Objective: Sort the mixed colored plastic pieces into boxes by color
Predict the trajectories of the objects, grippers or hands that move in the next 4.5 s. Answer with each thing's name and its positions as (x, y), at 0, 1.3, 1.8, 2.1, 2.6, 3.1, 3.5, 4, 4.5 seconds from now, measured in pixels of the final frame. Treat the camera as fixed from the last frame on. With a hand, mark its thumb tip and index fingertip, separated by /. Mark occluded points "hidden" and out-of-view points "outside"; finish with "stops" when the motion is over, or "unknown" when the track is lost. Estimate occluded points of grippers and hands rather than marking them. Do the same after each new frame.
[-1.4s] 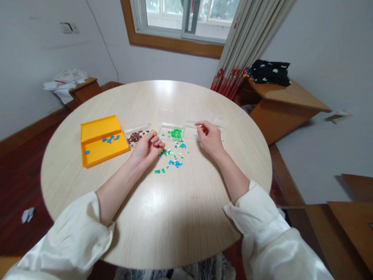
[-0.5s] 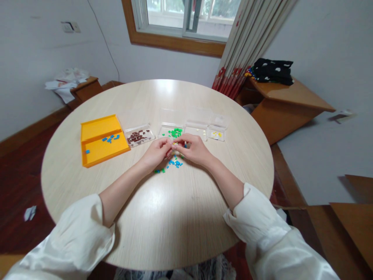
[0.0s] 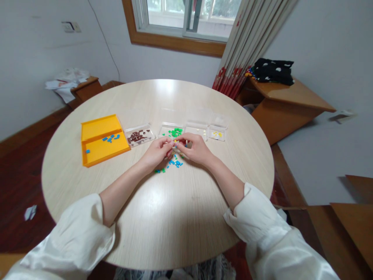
small yellow plastic piece: (174, 142) (213, 125) hidden hidden hidden hidden hidden hidden hidden
left hand: (177, 142)/(173, 148) (171, 137)/(167, 142) (170, 137)/(167, 143) (170, 137)/(166, 143) (168, 136)/(164, 141) (168, 144)/(170, 145) (168, 149)/(170, 150) stops
right hand: (176, 144)/(173, 144) (214, 125)/(213, 132) (213, 131)/(211, 133) (213, 131)/(211, 132) (214, 130)/(211, 128) (212, 129)/(208, 127) (209, 129)/(205, 128) (208, 129)/(203, 128) (202, 130)/(198, 129)

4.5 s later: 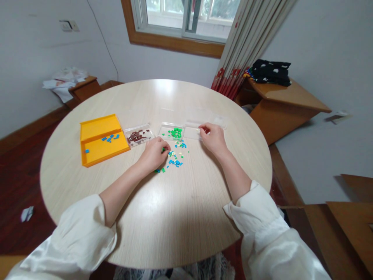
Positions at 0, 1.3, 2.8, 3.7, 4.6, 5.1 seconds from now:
small pale yellow plastic piece: (170, 151) (171, 140) (180, 141) (179, 140) (188, 130) hidden
left hand: (167, 150)/(170, 152) (168, 144)/(170, 144) (175, 153)/(176, 150) (173, 141)/(177, 144) (170, 135)/(175, 142) (162, 138)/(165, 140)
right hand: (202, 130)/(198, 129) (172, 144)/(167, 144) (185, 142)/(179, 143) (182, 142)/(176, 142) (190, 131)/(188, 131) (202, 127)/(203, 119)

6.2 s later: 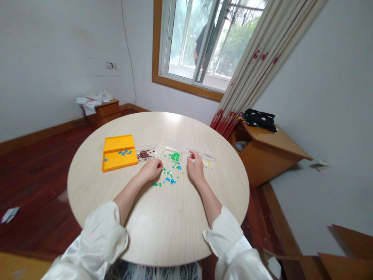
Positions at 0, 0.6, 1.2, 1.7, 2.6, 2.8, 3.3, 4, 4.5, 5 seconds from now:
small pale yellow plastic piece: hidden (163, 167) (163, 158) (169, 162) (193, 155) hidden hidden hidden hidden hidden
small pale yellow plastic piece: hidden hidden hidden hidden hidden hidden hidden (160, 170) (162, 162) (170, 164)
left hand: (161, 168)/(162, 170) (161, 168)/(163, 170) (162, 159)/(164, 161) (169, 165)/(172, 158) (166, 161)/(168, 157) (162, 158)/(166, 155) (158, 166)/(159, 167) (156, 170)/(159, 171) (162, 161)/(162, 165) (172, 164)/(169, 168)
right hand: (189, 158)/(188, 152) (189, 158)/(187, 152) (187, 159)/(183, 155) (169, 168)/(166, 165) (194, 155)/(192, 155) (198, 155)/(198, 150) (195, 156)/(196, 149) (193, 157)/(193, 151) (186, 159)/(183, 155) (170, 167)/(169, 164)

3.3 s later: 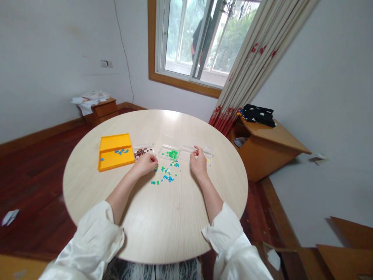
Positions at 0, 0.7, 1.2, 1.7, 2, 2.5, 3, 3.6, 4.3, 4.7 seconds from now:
small pale yellow plastic piece: hidden (158, 168) (160, 160) (168, 161) (168, 161) (192, 150) hidden hidden hidden hidden
small pale yellow plastic piece: hidden hidden hidden hidden hidden hidden (169, 170) (168, 160) (170, 162) (182, 157)
left hand: (156, 164)/(157, 166) (154, 169)/(157, 170) (160, 159)/(160, 163) (169, 162)/(166, 166) (171, 162)/(168, 167) (165, 167)/(169, 169) (167, 172)/(170, 172) (167, 163)/(169, 163) (168, 165)/(171, 154) (165, 161)/(169, 153)
right hand: (193, 154)/(194, 147) (191, 155)/(191, 148) (184, 156)/(181, 152) (167, 165)/(167, 162) (170, 163)/(168, 164) (193, 153)/(191, 150) (195, 152)/(194, 147) (183, 158)/(179, 154) (169, 166)/(167, 164) (183, 156)/(182, 156)

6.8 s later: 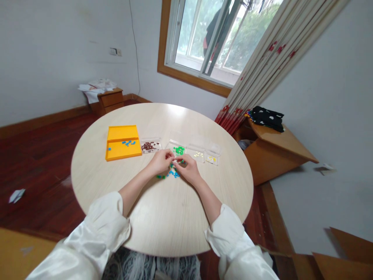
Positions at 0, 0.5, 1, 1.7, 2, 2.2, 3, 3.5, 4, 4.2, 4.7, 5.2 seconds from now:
small pale yellow plastic piece: (174, 159) (176, 158) (176, 158) (197, 153) hidden hidden hidden hidden hidden hidden hidden hidden
left hand: (172, 158)/(174, 160) (174, 159)/(175, 162) (176, 159)/(177, 162) (174, 165)/(175, 168) (174, 165)/(175, 169) (174, 165)/(175, 168) (174, 166)/(175, 169) (174, 166)/(175, 169) (174, 164)/(175, 168) (173, 163)/(174, 166) (170, 167)/(172, 168) (169, 164)/(169, 163)
right hand: (174, 162)/(174, 161) (175, 160)/(176, 162) (177, 159)/(176, 160) (198, 153)/(196, 153) (198, 154)/(196, 155) (197, 153)/(196, 156) (196, 155)/(194, 155) (195, 154)/(194, 156) (195, 154)/(194, 156) (196, 154)/(194, 152) stops

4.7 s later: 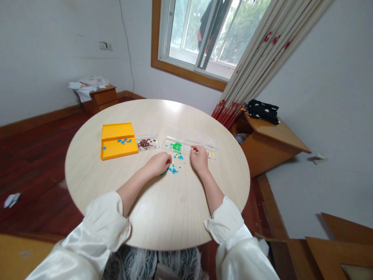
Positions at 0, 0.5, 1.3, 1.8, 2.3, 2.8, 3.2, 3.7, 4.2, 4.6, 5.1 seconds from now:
left hand: (168, 163)/(170, 165) (166, 161)/(166, 160) (164, 158)/(167, 160) (166, 156)/(169, 156) (169, 150)/(168, 149) (172, 150)/(170, 149) (171, 153)/(171, 150) (173, 154)/(175, 151) (173, 154)/(175, 151) (175, 153)/(173, 153) (175, 152)/(172, 154)
right hand: (193, 150)/(190, 148) (192, 149)/(189, 148) (191, 150)/(188, 148) (190, 150)/(187, 148) (180, 152)/(177, 150) (171, 154)/(168, 149) (171, 154)/(169, 152) (173, 154)/(170, 152) (174, 155)/(171, 154) stops

